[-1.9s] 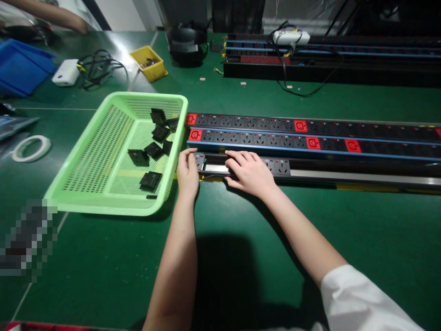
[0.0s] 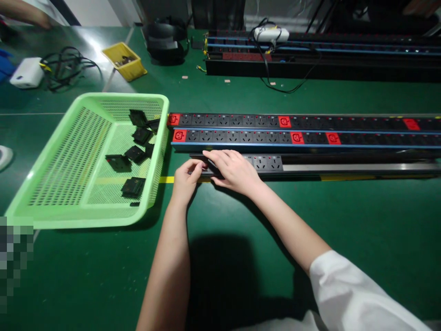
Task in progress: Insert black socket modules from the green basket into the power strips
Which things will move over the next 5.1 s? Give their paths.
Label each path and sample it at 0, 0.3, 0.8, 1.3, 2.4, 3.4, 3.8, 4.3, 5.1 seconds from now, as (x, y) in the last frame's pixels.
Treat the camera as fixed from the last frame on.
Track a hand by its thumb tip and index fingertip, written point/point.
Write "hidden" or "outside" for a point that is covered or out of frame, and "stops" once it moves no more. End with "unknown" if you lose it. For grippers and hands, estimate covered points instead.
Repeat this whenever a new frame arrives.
black socket module: (132, 188) (132, 188) (132, 188) hidden (140, 182) (172, 156) (179, 159) (185, 165) (185, 163)
left hand: (204, 164)/(205, 167) (183, 155)/(186, 159) (185, 156)/(188, 159) (151, 156)/(149, 151) (158, 183)/(146, 180) (188, 165)/(179, 147) (190, 154)/(177, 148) (180, 154)/(183, 151) (177, 152)/(183, 150)
right hand: (215, 176)/(204, 154) (214, 176)/(202, 155) (215, 177)/(206, 167) (213, 176)/(210, 169) stops

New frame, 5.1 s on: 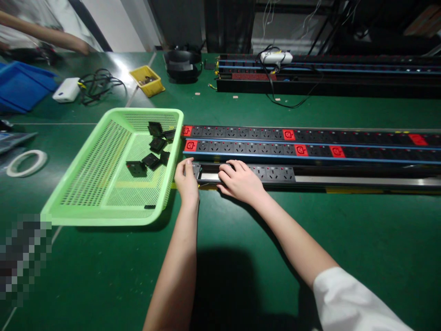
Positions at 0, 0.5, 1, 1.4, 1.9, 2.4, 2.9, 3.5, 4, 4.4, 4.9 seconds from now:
black socket module: (194, 171) (197, 171) (201, 173) (201, 173) (204, 173) (214, 174) hidden hidden hidden hidden hidden
left hand: (188, 161)/(193, 159) (189, 164)/(194, 160) (199, 168)/(197, 158) (201, 169)/(197, 158) (207, 169)/(196, 178) (193, 163)/(201, 171) (177, 160)/(185, 168) (187, 164)/(188, 167) (201, 169)/(204, 173) (156, 139)/(139, 134) (180, 143)/(158, 128)
right hand: (219, 185)/(220, 176) (219, 185)/(219, 160) (219, 184)/(219, 159) (219, 184)/(219, 159) (220, 184)/(219, 158) (221, 184)/(208, 167) (221, 184)/(208, 169) (223, 183)/(210, 176) (221, 184)/(218, 178) stops

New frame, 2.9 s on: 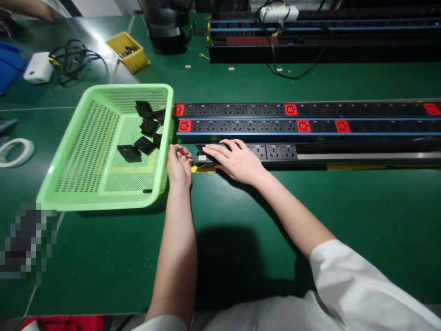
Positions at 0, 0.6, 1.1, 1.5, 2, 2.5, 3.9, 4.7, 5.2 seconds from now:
black socket module: (144, 109) (144, 109) (144, 109) (144, 109) (152, 110) (158, 121) (189, 160) (183, 147) (187, 155)
left hand: (170, 142)/(180, 150) (182, 145)/(183, 149) (196, 149)/(199, 153) (145, 119)/(125, 114) (173, 124)/(147, 109) (171, 134)/(156, 120) (186, 154)/(191, 155) (194, 152)/(180, 145) (184, 148)/(184, 152)
right hand: (219, 165)/(204, 149) (220, 164)/(207, 157) (219, 165)/(215, 159) (218, 166)/(215, 161) (219, 165)/(215, 162) (218, 165)/(216, 161) (219, 165)/(216, 161) (218, 164)/(219, 161) (218, 165)/(217, 157)

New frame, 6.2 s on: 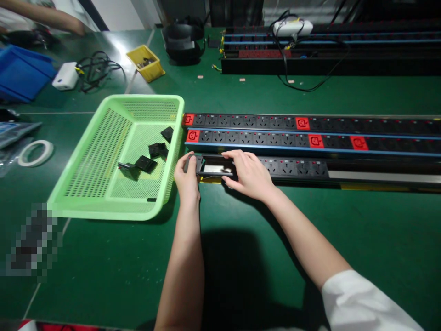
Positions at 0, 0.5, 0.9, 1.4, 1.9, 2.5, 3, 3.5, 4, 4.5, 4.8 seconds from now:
black socket module: (195, 165) (196, 163) (196, 163) (199, 164) (206, 165) (219, 169) (223, 169) hidden hidden hidden hidden
left hand: (193, 156)/(193, 152) (193, 155)/(193, 153) (191, 155)/(195, 152) (192, 157)/(196, 151) (211, 162)/(200, 165) (208, 158)/(213, 163) (187, 158)/(199, 163) (188, 158)/(200, 165) (150, 162)/(141, 152) (162, 163)/(168, 152) (161, 167)/(165, 157)
right hand: (226, 177)/(222, 156) (225, 179)/(217, 154) (226, 179)/(218, 154) (226, 179)/(218, 154) (226, 178)/(219, 154) (225, 178)/(214, 155) (223, 178)/(218, 162) (225, 177)/(220, 169) (224, 177)/(223, 169) stops

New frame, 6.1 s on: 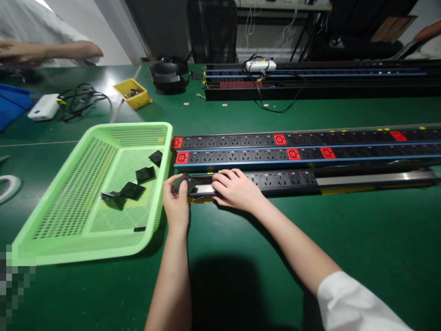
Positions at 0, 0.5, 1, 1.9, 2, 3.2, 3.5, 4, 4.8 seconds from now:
left hand: (184, 182)/(181, 175) (182, 184)/(183, 182) (183, 181)/(181, 180) (183, 182)/(182, 174) (183, 182)/(183, 171) (177, 180)/(182, 176) (180, 180)/(185, 175) (192, 182)/(187, 170) (196, 183)/(185, 169)
right hand: (215, 196)/(215, 188) (215, 196)/(215, 187) (215, 195)/(215, 187) (215, 196)/(214, 187) (215, 196)/(215, 187) (215, 196)/(214, 187) (216, 196)/(214, 187) (217, 196)/(214, 182) (218, 195)/(215, 179)

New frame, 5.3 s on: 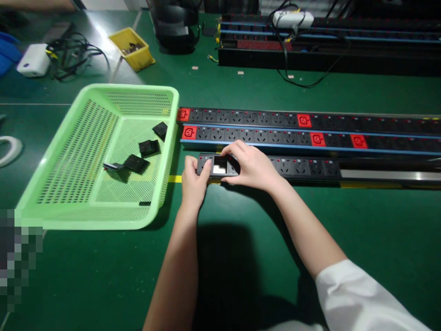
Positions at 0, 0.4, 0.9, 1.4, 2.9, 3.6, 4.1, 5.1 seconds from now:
black socket module: (205, 165) (219, 166) (220, 168) (223, 167) hidden hidden hidden hidden
black socket module: (116, 171) (116, 171) (116, 171) (116, 171) (125, 166) (141, 165) (210, 169) (191, 164)
left hand: (210, 162)/(199, 169) (211, 163)/(209, 174) (211, 163)/(212, 172) (194, 159)/(203, 170) (143, 173)/(135, 163) (171, 165)/(144, 140) (224, 170)/(206, 158) (188, 156)/(187, 148)
right hand: (226, 178)/(223, 157) (225, 178)/(218, 155) (223, 180)/(209, 154) (220, 180)/(214, 158) (223, 178)/(227, 171) stops

